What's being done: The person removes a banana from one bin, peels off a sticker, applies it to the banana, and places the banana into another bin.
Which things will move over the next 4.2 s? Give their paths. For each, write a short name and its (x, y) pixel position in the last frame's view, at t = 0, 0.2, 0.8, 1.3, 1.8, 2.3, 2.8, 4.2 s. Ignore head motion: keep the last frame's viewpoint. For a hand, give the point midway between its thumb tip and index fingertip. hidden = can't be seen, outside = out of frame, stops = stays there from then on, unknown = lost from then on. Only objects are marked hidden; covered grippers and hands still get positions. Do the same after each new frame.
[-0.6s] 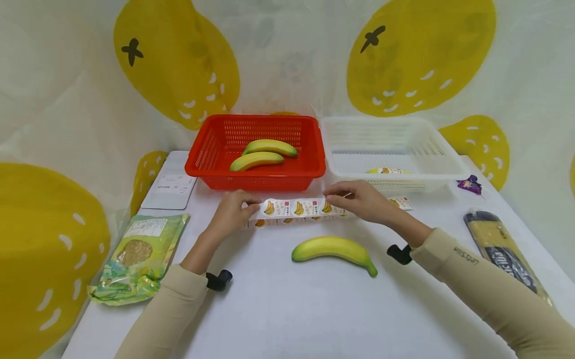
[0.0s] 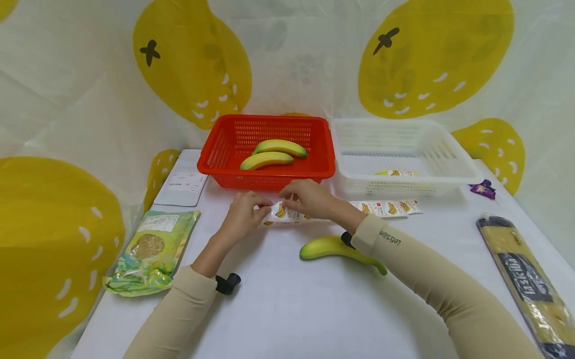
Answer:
white banana sticker: (285, 211) (285, 212) (285, 214) (288, 211) (292, 207) (301, 206) (315, 201) (345, 222)
left hand: (277, 209) (278, 210) (276, 210) (272, 212) (271, 212) (274, 201) (317, 204) (341, 223)
right hand: (286, 203) (287, 206) (291, 207) (292, 204) (297, 201) (308, 202) (326, 204) (367, 231)

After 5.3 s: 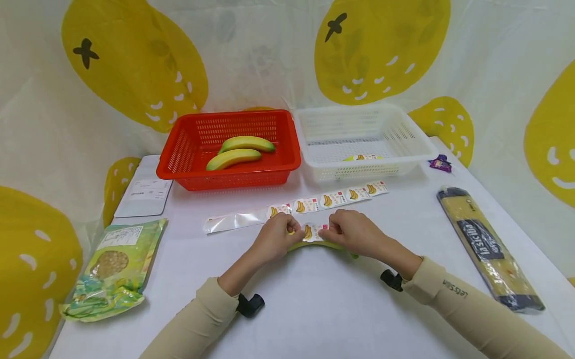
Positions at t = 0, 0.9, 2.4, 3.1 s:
right hand: (335, 238) (328, 232) (453, 139) (442, 151)

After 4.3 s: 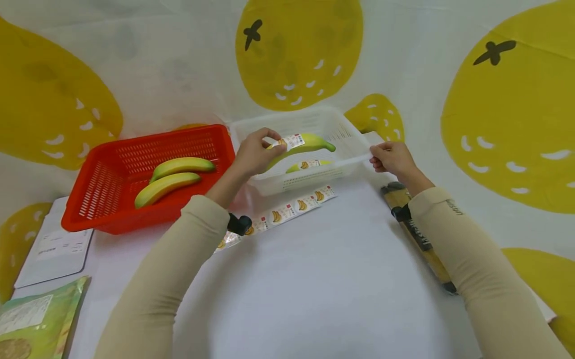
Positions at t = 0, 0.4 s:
yellow banana with green tips: (296, 144) (308, 141)
white banana sticker: (290, 142) (303, 139)
left hand: (287, 144) (302, 140)

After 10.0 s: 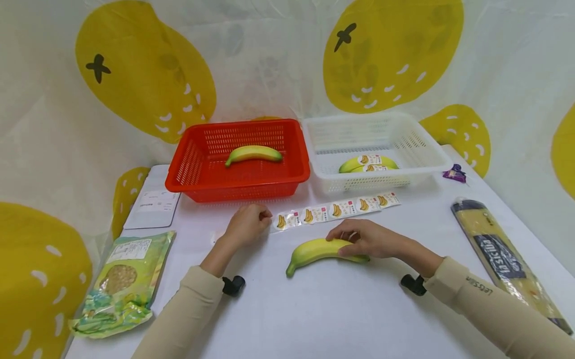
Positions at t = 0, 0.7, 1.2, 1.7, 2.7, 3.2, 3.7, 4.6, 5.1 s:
white banana sticker: (287, 220) (298, 216) (299, 218) (299, 219) (316, 215) (315, 215) (325, 217) (330, 217) (329, 239)
left hand: (276, 221) (287, 215) (288, 216) (287, 217) (277, 220) (296, 210) (322, 218) (323, 219) (322, 239)
right hand: (339, 248) (304, 206) (300, 212) (303, 214) (324, 205) (327, 209) (330, 213) (350, 224) (351, 244)

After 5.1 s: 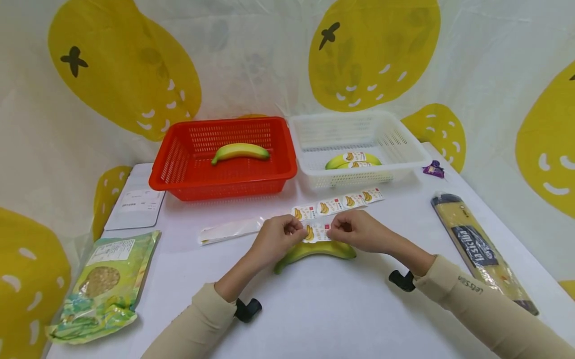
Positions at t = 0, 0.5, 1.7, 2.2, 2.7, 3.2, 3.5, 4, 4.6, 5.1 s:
yellow banana with green tips: (315, 247) (315, 247) (315, 245) (315, 244) (315, 243) (316, 244) (316, 243) (316, 244) (325, 177) (349, 130)
white banana sticker: (317, 233) (315, 238) (313, 241) (313, 240) (314, 240) (314, 240) (314, 239) (315, 240) (320, 175) (346, 128)
left hand: (310, 234) (309, 240) (315, 243) (315, 242) (315, 242) (315, 242) (315, 242) (316, 242) (320, 178) (346, 130)
right hand: (338, 238) (336, 244) (330, 241) (330, 241) (378, 170) (440, 148) (436, 157) stops

